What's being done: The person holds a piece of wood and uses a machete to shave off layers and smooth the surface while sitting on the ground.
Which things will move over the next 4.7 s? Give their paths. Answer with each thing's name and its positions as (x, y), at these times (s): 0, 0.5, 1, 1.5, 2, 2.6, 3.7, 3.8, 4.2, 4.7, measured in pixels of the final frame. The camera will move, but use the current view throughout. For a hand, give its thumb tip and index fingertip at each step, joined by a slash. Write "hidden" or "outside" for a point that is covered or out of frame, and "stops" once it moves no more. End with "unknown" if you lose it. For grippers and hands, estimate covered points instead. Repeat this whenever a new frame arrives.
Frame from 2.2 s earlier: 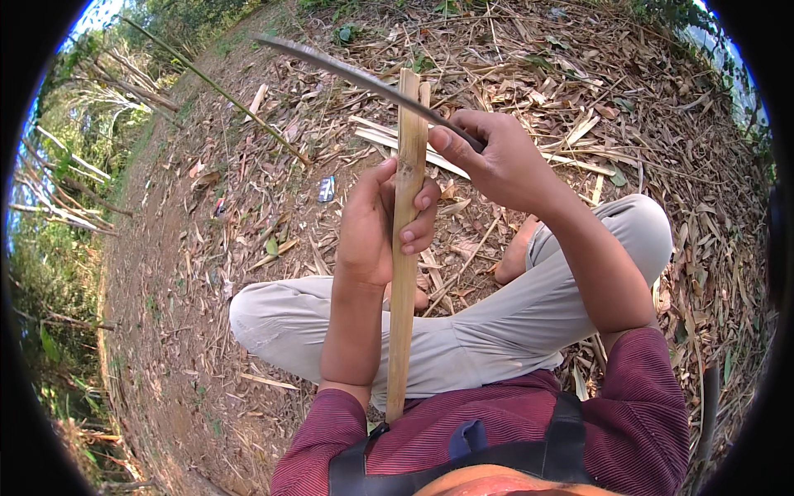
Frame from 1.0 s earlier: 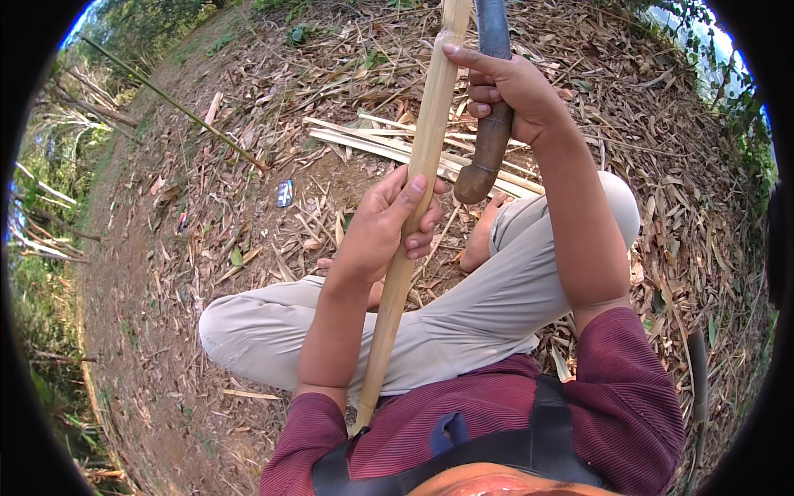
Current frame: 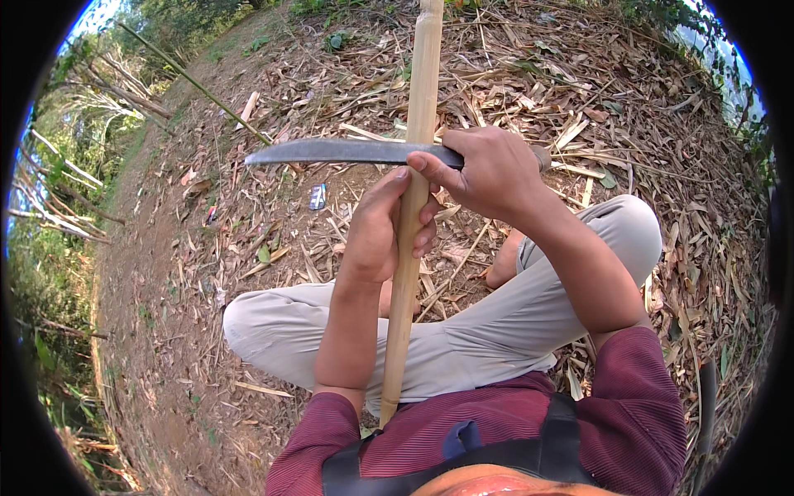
long pale bamboo slat: (414, 192) (410, 155) (428, 185) (339, 182) hidden (235, 204) (292, 331) (301, 336) (321, 352) (319, 359)
machete with wooden handle: (397, 154) (394, 189) (598, 29) (445, 92) (477, 101) (418, 172) (392, 257) (384, 266) (349, 365) (370, 321)
left hand: (399, 168)/(432, 186) (412, 192)/(422, 203) (415, 213)/(440, 236) (331, 147)/(362, 159) unknown
right hand: (411, 160)/(463, 169) (411, 209)/(460, 169) (605, 19)/(591, 61) (430, 106)/(431, 144) (456, 98)/(455, 128) (393, 217)/(392, 173) (395, 274)/(384, 255) (396, 294)/(384, 266) (388, 372)/(397, 354) (407, 344)/(422, 332)

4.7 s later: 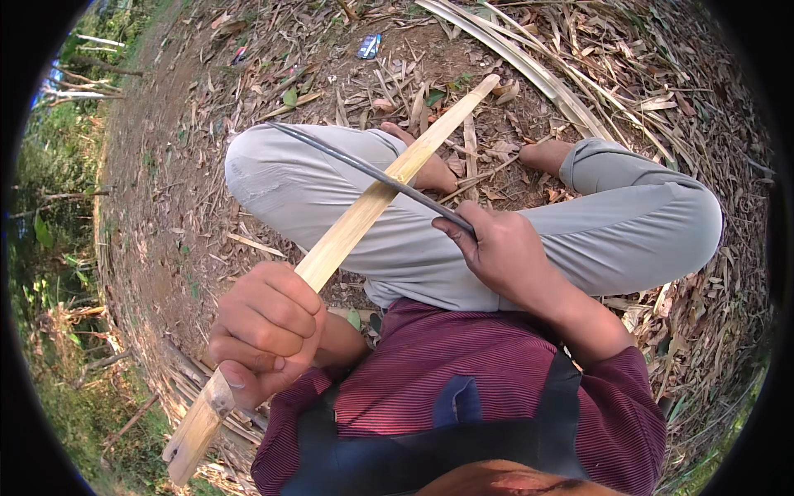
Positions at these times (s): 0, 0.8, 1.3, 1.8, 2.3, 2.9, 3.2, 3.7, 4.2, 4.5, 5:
long pale bamboo slat: (347, 231) (365, 231) (333, 210) (324, 207) (356, 239) (429, 244) (431, 251) (436, 254) (439, 243) (439, 246) (418, 239)
machete with wooden handle: (409, 192) (441, 165) (392, 177) (408, 155) (426, 169) (443, 195) (450, 172) (460, 174) (481, 139) (511, 117) (482, 139)
left hand: (239, 385)/(276, 365) (237, 378)/(283, 368) (192, 335)/(240, 329) (190, 316)/(234, 316) (280, 377)/(294, 356) (400, 427)/(360, 401) (407, 422)/(368, 401) (419, 418)/(375, 400) (416, 414)/(376, 397) (414, 410)/(381, 395) (368, 424)/(367, 392)
right hand: (444, 233)/(466, 225) (468, 193)/(481, 199) (451, 181)/(461, 178) (449, 171)/(462, 174) (465, 192)/(465, 187) (488, 213)/(490, 214) (497, 204)/(501, 204) (505, 203)/(508, 201) (525, 181)/(522, 179) (536, 161)/(536, 159) (513, 177)/(509, 166)

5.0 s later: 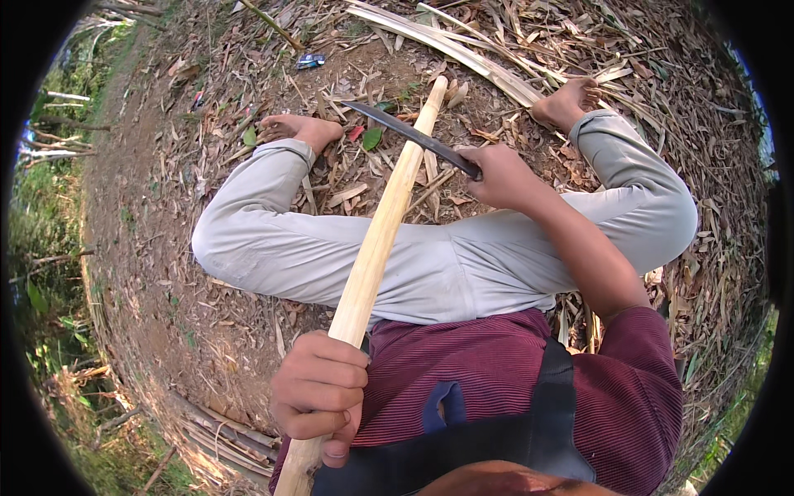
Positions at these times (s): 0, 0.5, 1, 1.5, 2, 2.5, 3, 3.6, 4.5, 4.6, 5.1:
long pale bamboo slat: (371, 263) (356, 273) (356, 276) (344, 284) (343, 276) (341, 278) (341, 277) (287, 261) (103, 95) (121, 65) (138, 52)
machete with wooden handle: (437, 146) (384, 202) (388, 235) (355, 279) (409, 161) (397, 194) (402, 148) (454, 120) (406, 113) (407, 113) (415, 123)
left hand: (352, 444)/(347, 415) (317, 469)/(337, 420) (334, 460)/(341, 426) (326, 463)/(327, 447) (338, 437)/(343, 419) (339, 453)/(354, 416) (343, 434)/(337, 413) (213, 391)/(224, 373) unknown
right hand: (473, 179)/(469, 168) (434, 233)/(432, 212) (441, 227)/(454, 224) (414, 265)/(430, 248) (445, 195)/(454, 195) (446, 201)/(456, 201) (445, 171)/(455, 165) (464, 150)/(476, 155) (402, 157)/(410, 149) (399, 155)/(407, 147) (405, 151)/(415, 153)

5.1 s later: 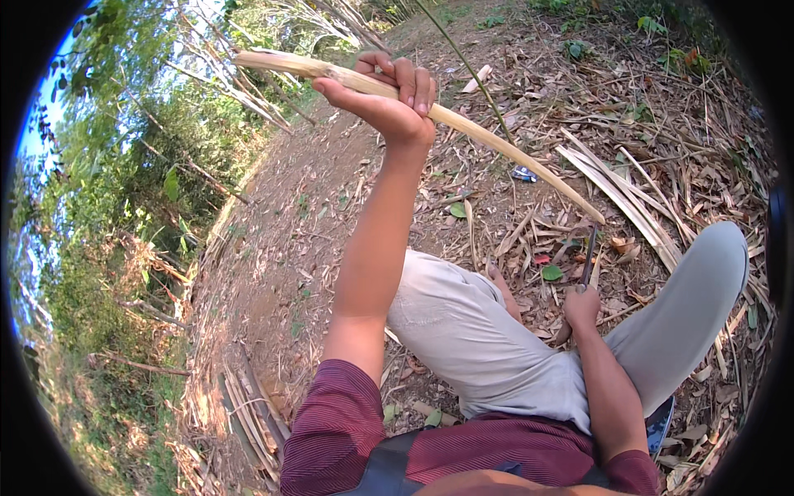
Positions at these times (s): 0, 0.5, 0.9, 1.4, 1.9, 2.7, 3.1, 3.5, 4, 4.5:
long pale bamboo slat: (449, 118) (433, 121) (451, 102) (417, 115) (452, 150) (464, 181) (464, 182) (461, 175) stops
machete with wooden handle: (587, 270) (576, 279) (562, 277) (561, 279) (583, 250) (530, 231) (547, 220) (534, 228) (567, 250) (566, 248)
left hand: (306, 86)/(388, 73) (300, 92)/(375, 82) (311, 54)/(384, 51) (240, 81)/(329, 82) (312, 74)/(338, 109) (335, 104)/(368, 147) (335, 110)/(371, 153) (321, 109)/(361, 147) (287, 111)/(358, 136) (249, 145)/(358, 131)
right hand: (570, 292)/(577, 296) (562, 296)/(566, 300) (551, 298)/(553, 303) (551, 297)/(555, 302) (565, 273)/(568, 276) (532, 277)/(539, 273) (546, 270)/(551, 270) (538, 273)/(543, 273) (553, 268)/(554, 282) (552, 267)/(554, 279)

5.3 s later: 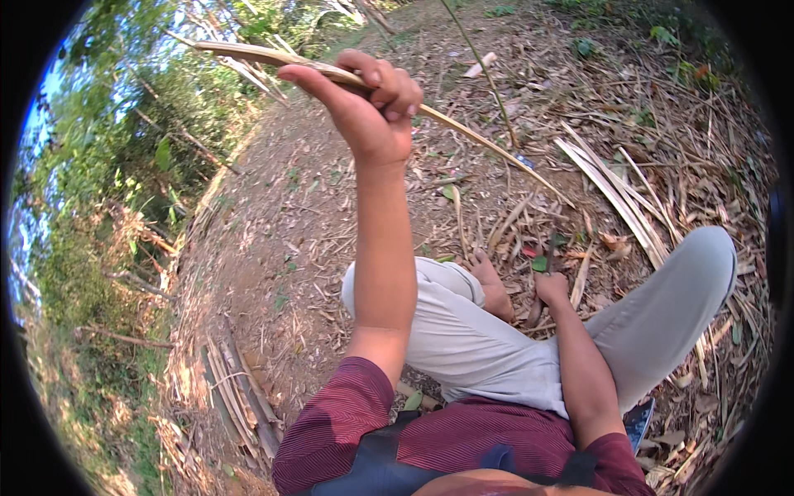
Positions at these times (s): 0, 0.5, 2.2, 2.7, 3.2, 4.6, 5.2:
long pale bamboo slat: (422, 109) (408, 114) hidden (469, 151) (420, 147) (424, 154) (447, 159)
machete with wooden handle: (550, 263) (540, 267) (535, 273) (553, 269) (488, 218) (511, 213) (541, 207)
left hand: (276, 83)/(375, 84) (270, 94)/(364, 99) unknown
right hand: (538, 272)/(537, 286) (530, 281)/(535, 287) (520, 281)/(526, 292) (542, 273)/(540, 278) (511, 263)/(521, 250) (514, 259)/(521, 259) (537, 251)/(541, 254)

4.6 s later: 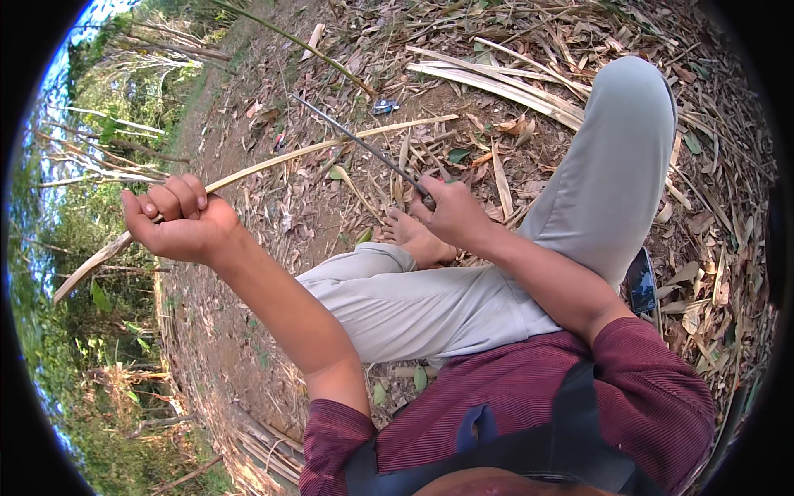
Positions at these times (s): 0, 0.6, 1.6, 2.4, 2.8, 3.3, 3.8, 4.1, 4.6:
long pale bamboo slat: (242, 174) (253, 168) (244, 185) (256, 185) (258, 176) (265, 188) (252, 183) (261, 213) (267, 208)
machete with wooden handle: (385, 161) (413, 137) (380, 159) (374, 165) (364, 161) (417, 138) (412, 138) (393, 163) (380, 167)
left hand: (122, 197)/(152, 216) (121, 186)/(156, 211) (130, 203)/(160, 227) (129, 212)/(161, 235) (131, 209)/(162, 237) (155, 232)/(168, 248) (145, 214)/(162, 236) (175, 285)/(176, 275) (143, 252)/(166, 241)
right hand: (414, 203)/(421, 197) (434, 180)/(440, 181) (424, 192)/(433, 192) (415, 200)/(424, 198) (414, 197)/(420, 192) (440, 185)/(448, 183) (437, 186)/(443, 186) (424, 205)/(427, 199) (415, 209)/(418, 204)

